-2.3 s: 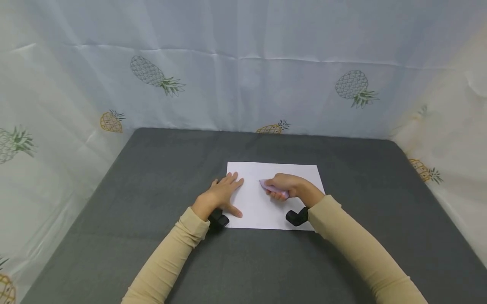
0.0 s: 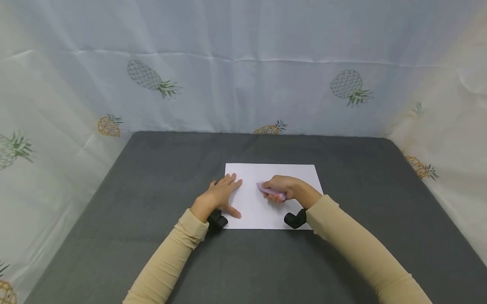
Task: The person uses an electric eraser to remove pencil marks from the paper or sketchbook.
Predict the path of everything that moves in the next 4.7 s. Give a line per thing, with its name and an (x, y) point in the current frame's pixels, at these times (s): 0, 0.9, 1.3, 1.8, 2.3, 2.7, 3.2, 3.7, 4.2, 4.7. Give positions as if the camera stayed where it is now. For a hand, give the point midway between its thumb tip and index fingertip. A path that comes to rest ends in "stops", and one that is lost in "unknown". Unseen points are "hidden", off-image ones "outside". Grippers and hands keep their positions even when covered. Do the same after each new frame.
light purple electric eraser: (271, 192) (269, 188) (268, 188) (270, 190) (277, 189) (275, 186) (281, 188) (279, 188) (275, 187) (281, 186)
right hand: (262, 192) (260, 191) (260, 190) (261, 192) (268, 192) (269, 188) (272, 189) (271, 189) (268, 188) (272, 187)

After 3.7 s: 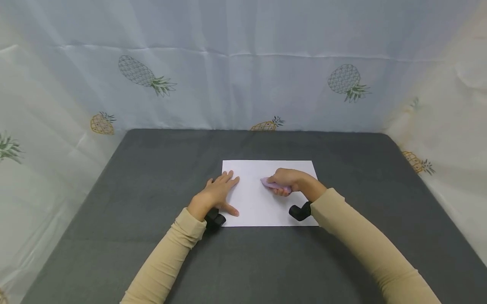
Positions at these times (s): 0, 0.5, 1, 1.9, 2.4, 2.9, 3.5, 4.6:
light purple electric eraser: (276, 186) (272, 185) (278, 184) (272, 185) (268, 188) (284, 186) (302, 183) (335, 190)

